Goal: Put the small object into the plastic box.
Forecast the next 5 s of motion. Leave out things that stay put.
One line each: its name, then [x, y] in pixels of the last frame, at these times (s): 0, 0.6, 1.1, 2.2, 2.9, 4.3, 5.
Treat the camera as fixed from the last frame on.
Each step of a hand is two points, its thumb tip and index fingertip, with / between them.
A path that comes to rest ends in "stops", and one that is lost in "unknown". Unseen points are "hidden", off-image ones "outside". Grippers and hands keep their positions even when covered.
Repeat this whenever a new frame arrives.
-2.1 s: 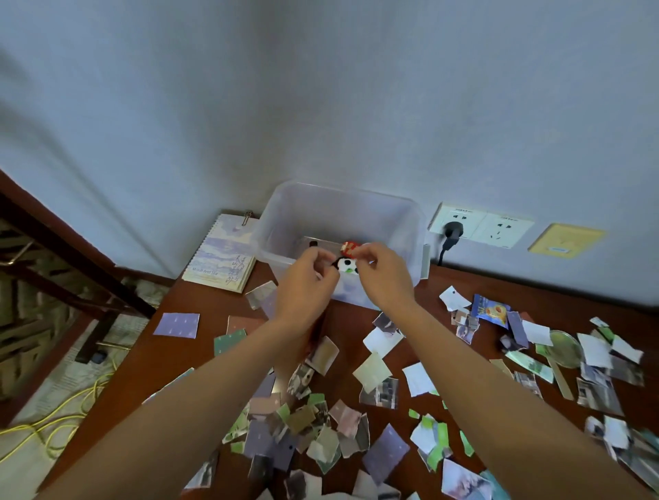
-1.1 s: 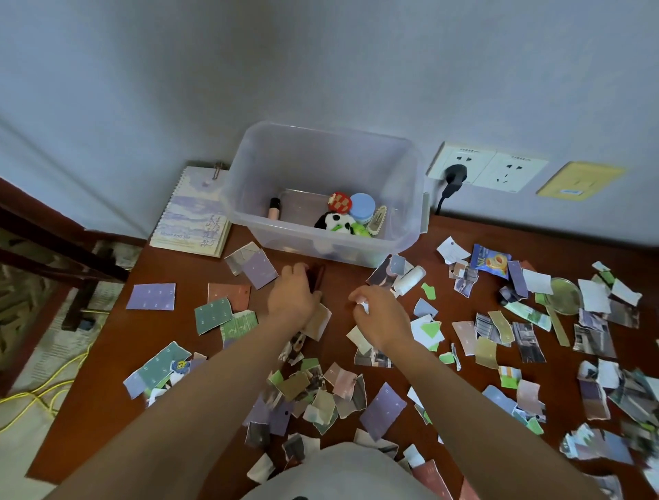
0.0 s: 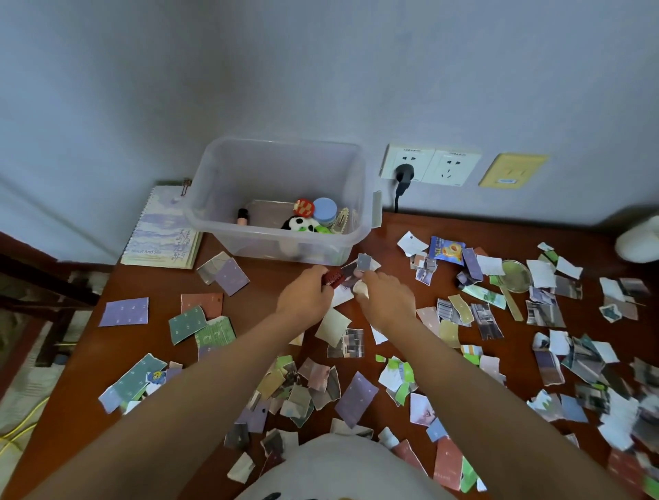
dark red stapler: [334, 276] [331, 296] [284, 308] [247, 185] [259, 214] stops
small white bottle: [361, 290] [382, 314] [362, 297] [272, 186] [279, 212] [274, 217] [274, 217]
left hand: [326, 284]/[328, 279] [333, 300]/[327, 283] [283, 314]/[286, 300] [241, 194]/[249, 190] [267, 199]/[267, 201] [405, 286]/[421, 282] [469, 263]/[466, 252]
right hand: [360, 288]/[361, 267] [371, 312]/[375, 299] [350, 297]/[351, 284] [261, 180]/[269, 183] [291, 198]/[295, 193] [450, 313]/[449, 293] [496, 295]/[493, 275]

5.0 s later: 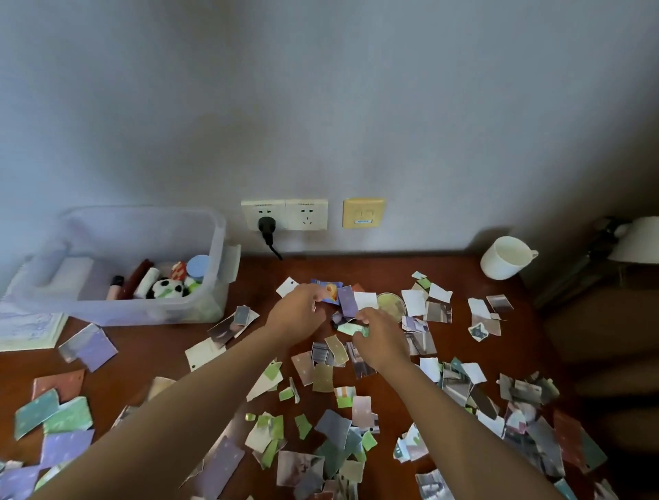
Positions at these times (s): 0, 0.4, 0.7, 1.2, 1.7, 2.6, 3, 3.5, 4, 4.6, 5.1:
blue snack packet: [327, 292] [331, 293] [330, 302] [306, 293] [191, 295] [110, 289] hidden hidden hidden hidden [140, 298]
pale green tube: [352, 329] [350, 328] [350, 333] [338, 324] [235, 316] [119, 291] hidden hidden hidden hidden hidden
left hand: [321, 306]/[323, 294] [325, 297]/[332, 272] [322, 302]/[325, 281] [313, 307]/[297, 288] [196, 303]/[183, 303] [89, 280]/[106, 282] [90, 265]/[108, 263] [121, 303]/[134, 296] [242, 355]/[254, 346] [349, 341]/[361, 330] [359, 312]/[365, 299]
right hand: [357, 332]/[357, 312] [350, 330]/[350, 315] [350, 339]/[346, 326] [336, 330]/[340, 321] [232, 312]/[242, 322] [134, 285]/[135, 291] [140, 276]/[143, 287] [182, 314]/[178, 307] [306, 373]/[308, 354] [401, 365]/[399, 348] [384, 316]/[394, 295]

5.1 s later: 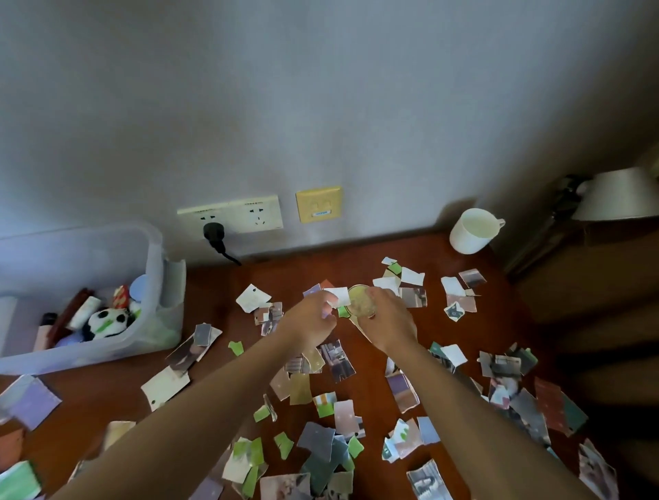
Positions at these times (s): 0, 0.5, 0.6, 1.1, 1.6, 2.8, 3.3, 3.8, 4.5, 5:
round gold glitter case: [360, 300] [358, 300] [356, 306] [309, 352] [166, 446] [28, 486] [19, 457] outside [56, 332] hidden
green sachet: [18, 481] [18, 481] [18, 481] [18, 481] [18, 481] [20, 483] [1, 461] outside [48, 311] [52, 318]
left hand: [329, 313]/[335, 297] [329, 307]/[335, 295] [330, 310]/[335, 296] [273, 361]/[280, 339] [114, 477]/[124, 445] [3, 492]/[22, 450] outside/[6, 444] outside [51, 326]/[59, 314] outside
right hand: [357, 312]/[365, 288] [354, 312]/[356, 277] [352, 315]/[351, 291] [314, 342]/[307, 329] [171, 435]/[158, 419] [32, 473]/[31, 453] [27, 448]/[20, 426] outside [60, 315]/[62, 305] outside

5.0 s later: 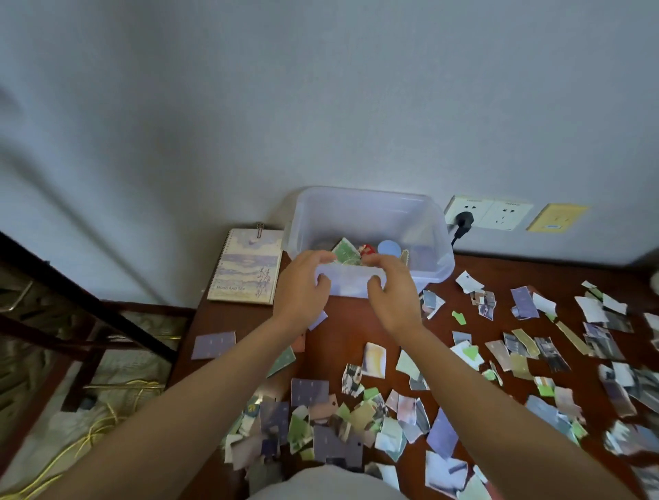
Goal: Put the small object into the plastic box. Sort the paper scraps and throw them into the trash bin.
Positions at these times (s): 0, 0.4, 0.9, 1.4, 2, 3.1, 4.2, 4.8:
bunch of paper scraps with purple piece: hidden [334, 445] [334, 445] [334, 445] [333, 452] [335, 442] [321, 456] outside
bunch of paper scraps with red piece: hidden outside outside outside [366, 483] [357, 446] [365, 440] [207, 499]
left hand: [320, 273]/[334, 257] [337, 382]/[348, 361] outside/[347, 461] outside/[327, 484] [340, 485]/[339, 457] [346, 461]/[341, 416] [324, 461]/[317, 445] outside
right hand: [374, 278]/[364, 261] [369, 389]/[365, 367] outside/[382, 472] outside/[390, 483] [371, 490]/[371, 458] [368, 451]/[357, 410] [368, 458]/[360, 452] outside

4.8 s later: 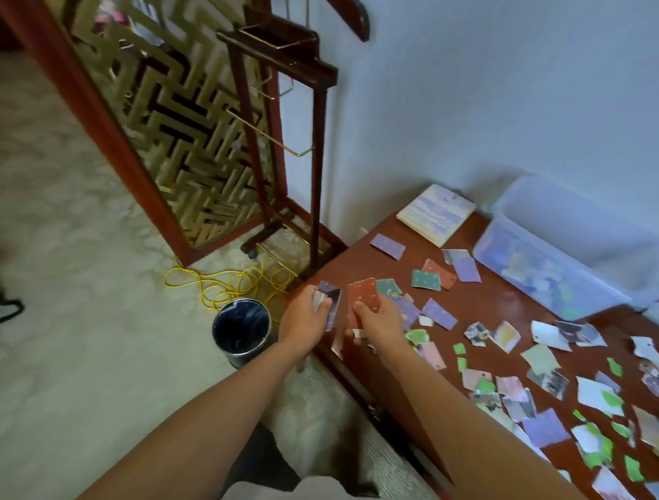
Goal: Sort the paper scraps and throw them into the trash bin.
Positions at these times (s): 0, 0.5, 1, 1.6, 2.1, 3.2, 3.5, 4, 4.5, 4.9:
bunch of paper scraps with purple piece: [326, 303] [213, 271] [219, 308] [233, 320] hidden hidden hidden hidden hidden hidden
bunch of paper scraps with red piece: [361, 302] [250, 271] [251, 313] [248, 337] stops
bunch of paper scraps with teal piece: [387, 289] [387, 289] [387, 289] [387, 289] [387, 289] [387, 289] [387, 289] [387, 286] [388, 294] [380, 304]
bunch of mauve and pink paper scraps: [406, 310] [406, 310] [406, 310] [406, 310] [406, 310] [406, 310] [406, 310] [386, 312] [400, 310] [393, 313]
left hand: [328, 295]/[326, 293] [213, 267]/[216, 263] [219, 309]/[219, 309] [232, 328]/[231, 317] [215, 289]/[217, 276] [328, 274]/[340, 260] [355, 298]/[366, 278] [376, 311]/[385, 286] [378, 309]/[390, 276] [376, 304]/[380, 296]
right hand: [359, 305]/[354, 305] [240, 265]/[233, 264] [246, 305]/[244, 309] [250, 327]/[250, 315] [237, 289]/[240, 277] [353, 296]/[369, 282] [377, 319]/[396, 298] [385, 318]/[387, 309] [398, 315]/[403, 307] [390, 315]/[401, 297]

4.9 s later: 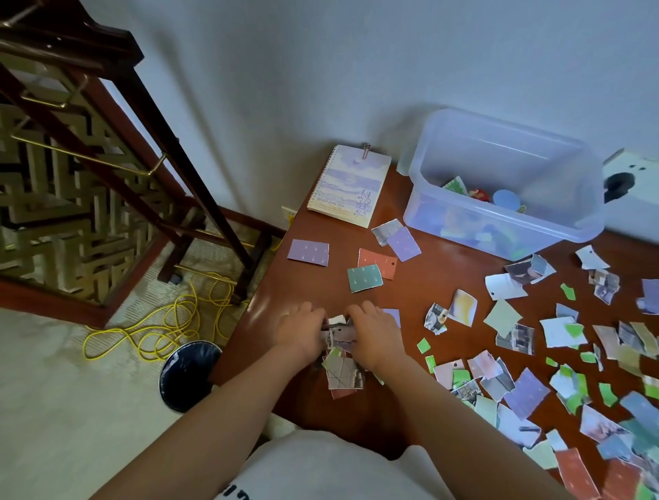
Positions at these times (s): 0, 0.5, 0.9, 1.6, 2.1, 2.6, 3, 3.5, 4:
bunch of paper scraps with teal piece: [326, 330] [316, 312] [275, 306] [118, 355] [169, 370] [188, 376] [188, 376] hidden hidden
bunch of mauve and pink paper scraps: [344, 333] [348, 315] [300, 307] [133, 353] [187, 368] [201, 373] [201, 373] hidden hidden
left hand: [322, 335]/[324, 321] [305, 315]/[309, 311] [266, 311]/[266, 304] [108, 361]/[113, 351] [165, 373]/[166, 370] [180, 385]/[175, 369] [147, 382]/[143, 363] [118, 376]/[123, 348] [211, 377]/[223, 348]
right hand: [342, 342]/[346, 313] [357, 314]/[350, 300] [308, 306]/[302, 294] [129, 351]/[131, 346] [186, 366]/[183, 359] [199, 376]/[194, 363] [169, 366]/[166, 352] [154, 355]/[156, 333] [248, 373]/[253, 347]

